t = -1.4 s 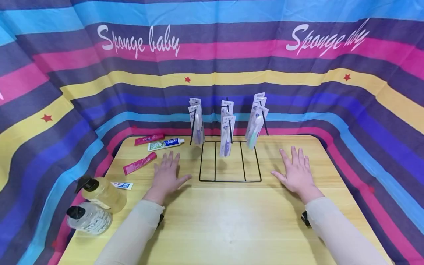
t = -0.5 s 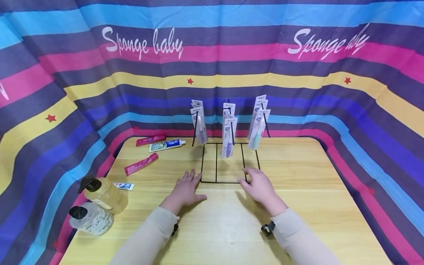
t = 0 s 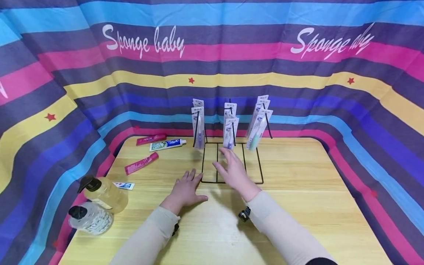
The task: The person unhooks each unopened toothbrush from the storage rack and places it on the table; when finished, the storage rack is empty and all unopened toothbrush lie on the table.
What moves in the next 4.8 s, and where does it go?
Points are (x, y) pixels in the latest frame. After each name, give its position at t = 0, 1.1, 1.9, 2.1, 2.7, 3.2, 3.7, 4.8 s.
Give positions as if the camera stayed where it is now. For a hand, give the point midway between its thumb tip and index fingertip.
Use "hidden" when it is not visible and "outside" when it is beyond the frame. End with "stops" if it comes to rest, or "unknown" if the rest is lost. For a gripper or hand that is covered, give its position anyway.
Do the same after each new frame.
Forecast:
packaged purple toothbrush: (198, 130) (200, 129) (199, 135) (201, 140) (226, 178) (272, 177) (278, 159) (271, 160)
right hand: (215, 155) (198, 120) (201, 125) (204, 131) (231, 167) (280, 164) (285, 141) (276, 149)

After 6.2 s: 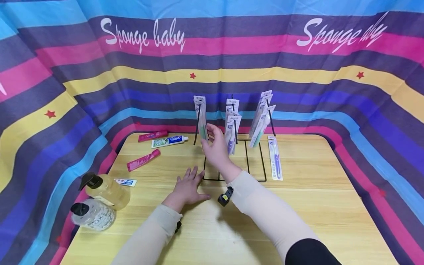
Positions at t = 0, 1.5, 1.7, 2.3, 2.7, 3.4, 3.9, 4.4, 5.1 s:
packaged green toothbrush: (202, 120) (199, 126) (200, 128) (210, 149) (248, 186) (299, 159) (292, 158) stops
right hand: (203, 131) (202, 126) (202, 128) (213, 149) (251, 182) (304, 153) (299, 153) (291, 148) (208, 153)

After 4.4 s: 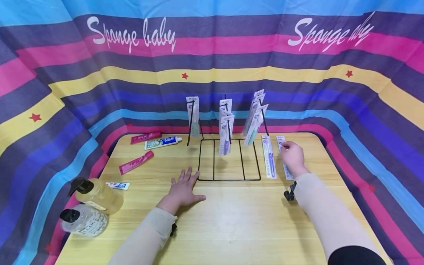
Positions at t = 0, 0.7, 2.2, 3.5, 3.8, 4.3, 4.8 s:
packaged green toothbrush: (193, 117) (193, 117) (192, 127) hidden (306, 156) stops
right hand: (284, 146) (202, 154) (194, 125) unknown

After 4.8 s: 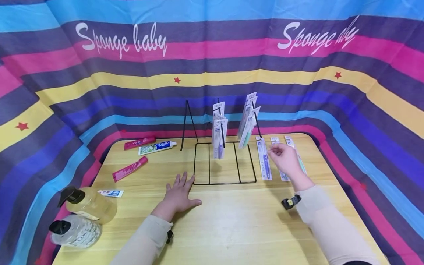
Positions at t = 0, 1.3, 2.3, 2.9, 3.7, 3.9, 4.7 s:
packaged purple toothbrush: (219, 139) (220, 142) (309, 173) (312, 157) (309, 156) (309, 156) (311, 159)
right hand: (270, 150) (225, 145) (316, 164) (322, 153) (317, 146) (296, 142) (225, 137)

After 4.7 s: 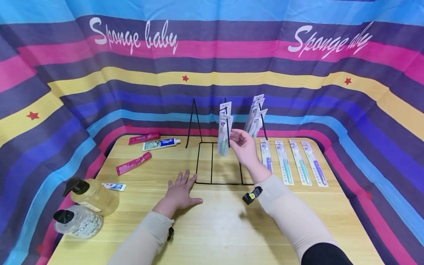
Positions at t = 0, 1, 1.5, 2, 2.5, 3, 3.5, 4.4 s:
packaged green toothbrush: (225, 135) (234, 170) (265, 222) (263, 228) stops
packaged blue toothbrush: (225, 108) (225, 108) (225, 108) (225, 108) (225, 108) (225, 108) (221, 123) (236, 156)
right hand: (230, 137) (238, 173) (268, 216) (266, 219) (263, 197) (231, 134) (227, 119) (241, 156)

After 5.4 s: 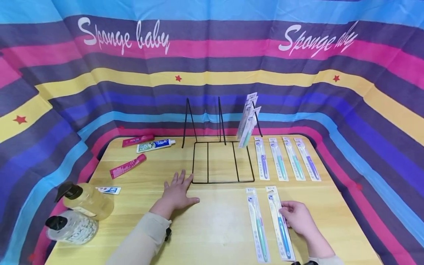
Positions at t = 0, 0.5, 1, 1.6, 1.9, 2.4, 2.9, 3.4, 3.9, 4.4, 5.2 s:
packaged green toothbrush: (249, 128) (249, 128) (249, 128) (248, 132) (255, 140) (288, 176) (306, 220) (307, 221) (308, 229) (308, 229) hidden
right hand: (282, 209) (284, 189) (261, 131) (251, 136) (258, 143) (294, 175) (309, 211) (312, 212) (286, 162) (255, 116) (251, 128)

